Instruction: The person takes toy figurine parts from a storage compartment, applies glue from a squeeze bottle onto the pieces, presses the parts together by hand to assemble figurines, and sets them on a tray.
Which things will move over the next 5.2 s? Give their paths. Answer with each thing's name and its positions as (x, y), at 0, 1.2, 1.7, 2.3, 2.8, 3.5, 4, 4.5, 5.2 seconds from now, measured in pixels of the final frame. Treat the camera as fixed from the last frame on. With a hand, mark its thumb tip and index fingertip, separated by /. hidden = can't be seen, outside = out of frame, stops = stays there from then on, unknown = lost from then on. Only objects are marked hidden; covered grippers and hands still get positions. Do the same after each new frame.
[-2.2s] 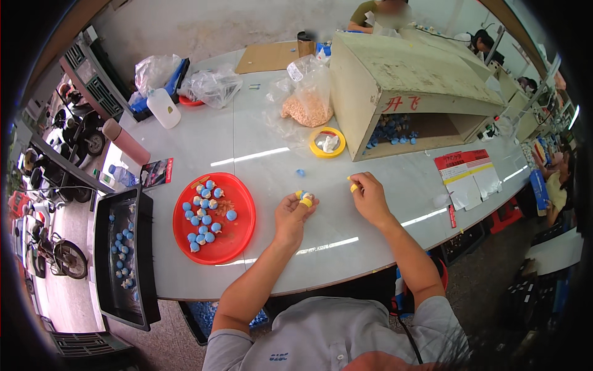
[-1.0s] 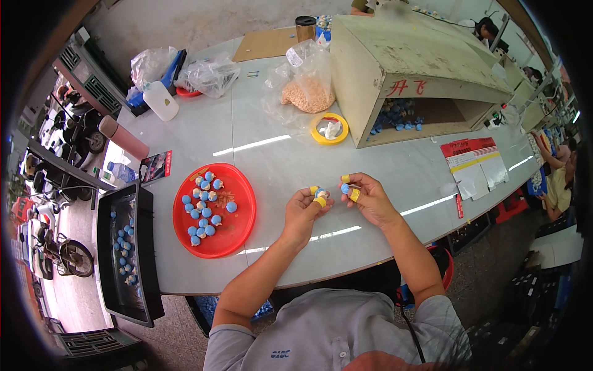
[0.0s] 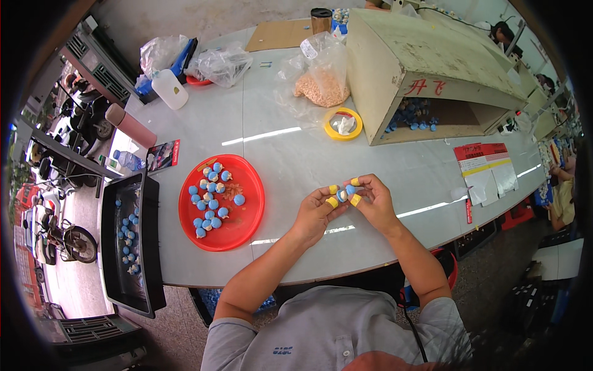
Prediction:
left hand: (337, 196)/(340, 189) (339, 199)/(341, 193) (338, 198)/(340, 194) (337, 198)/(340, 194) (338, 199)/(341, 196) (336, 196)/(340, 196) (336, 195)/(339, 196) (347, 197)/(348, 199) (343, 198)/(345, 203)
right hand: (351, 196)/(354, 184) (350, 201)/(353, 191) (351, 201)/(353, 192) (352, 200)/(354, 192) (352, 203)/(353, 196) (344, 198)/(346, 199) (341, 194)/(345, 201) (352, 194)/(357, 204) (350, 199)/(353, 206)

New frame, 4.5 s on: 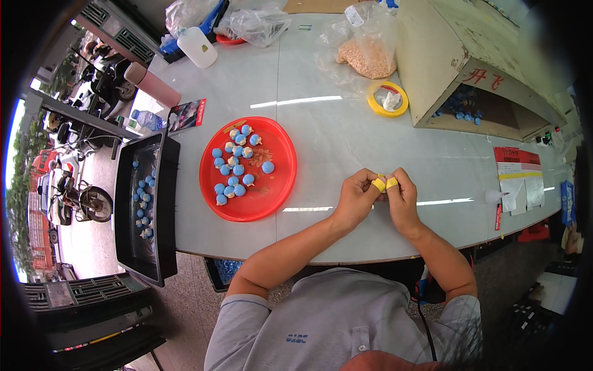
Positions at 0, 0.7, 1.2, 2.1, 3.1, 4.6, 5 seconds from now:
small blue figurine part: hidden hidden hidden (377, 171) (375, 182) stops
left hand: (383, 179)/(383, 181) (379, 179)/(380, 184) (377, 179)/(378, 184) (375, 171)/(374, 171) (366, 182)/(371, 178) stops
right hand: (389, 176)/(392, 188) (386, 181)/(388, 189) (385, 180)/(389, 190) (385, 172)/(382, 172) (381, 183)/(380, 178) stops

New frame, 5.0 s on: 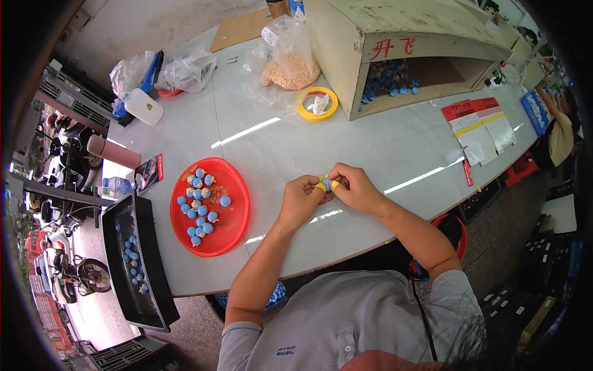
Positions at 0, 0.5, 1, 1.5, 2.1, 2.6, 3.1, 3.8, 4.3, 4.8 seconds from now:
blue and white figurine head: (326, 185) (327, 183) (330, 174) (307, 181) hidden hidden (216, 211) stops
left hand: (324, 185)/(327, 181) (323, 184)/(327, 182) (328, 179)/(325, 172) (310, 178)/(308, 176) (250, 168)/(242, 160) (231, 187)/(215, 177) (326, 178)/(317, 162) (326, 177)/(320, 165) (338, 186)/(338, 174) (331, 183)/(329, 174)
right hand: (336, 184)/(332, 181) (334, 183)/(332, 181) (336, 176)/(334, 173) (329, 163)/(328, 163) (325, 165)/(322, 162) (326, 166)/(326, 164) (383, 105)/(384, 97) (376, 85)/(375, 69) (343, 182)/(342, 176) (445, 156)/(464, 153)

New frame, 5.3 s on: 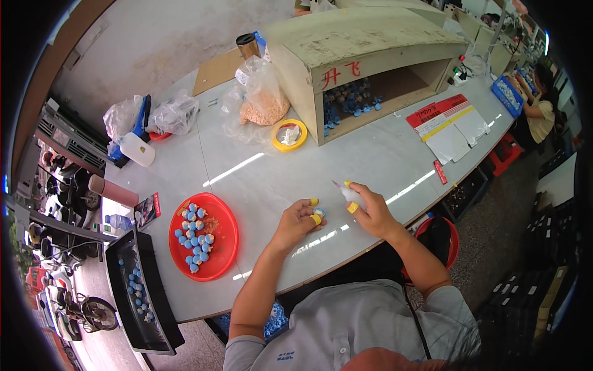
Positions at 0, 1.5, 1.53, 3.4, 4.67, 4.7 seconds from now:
translucent glue squeeze bottle: (352, 197) (344, 225) (345, 225) (342, 224) (420, 162) (422, 163)
right hand: (353, 202)/(355, 187) (338, 222)/(341, 216) (338, 222)/(341, 216) (336, 223)/(340, 216) (416, 162)/(424, 156) (419, 162)/(428, 157)

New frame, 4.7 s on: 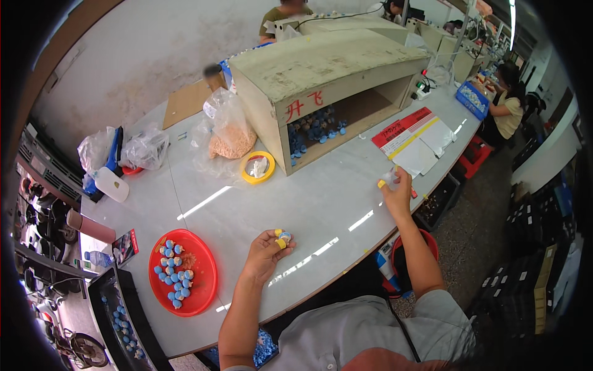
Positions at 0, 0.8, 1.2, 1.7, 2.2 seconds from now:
blue and white figurine head: (285, 237) (277, 228) (275, 223) stops
small blue figurine part: hidden (320, 150) (314, 170) (305, 199) (281, 216)
left hand: (285, 239)/(285, 232) (275, 229)/(273, 224) (275, 225)/(272, 220) (275, 224)/(272, 220) (268, 224)/(269, 220)
right hand: (389, 178)/(396, 172) (325, 152)/(324, 146) (323, 194)/(320, 193) (310, 200)/(306, 193) (285, 218)/(281, 210)

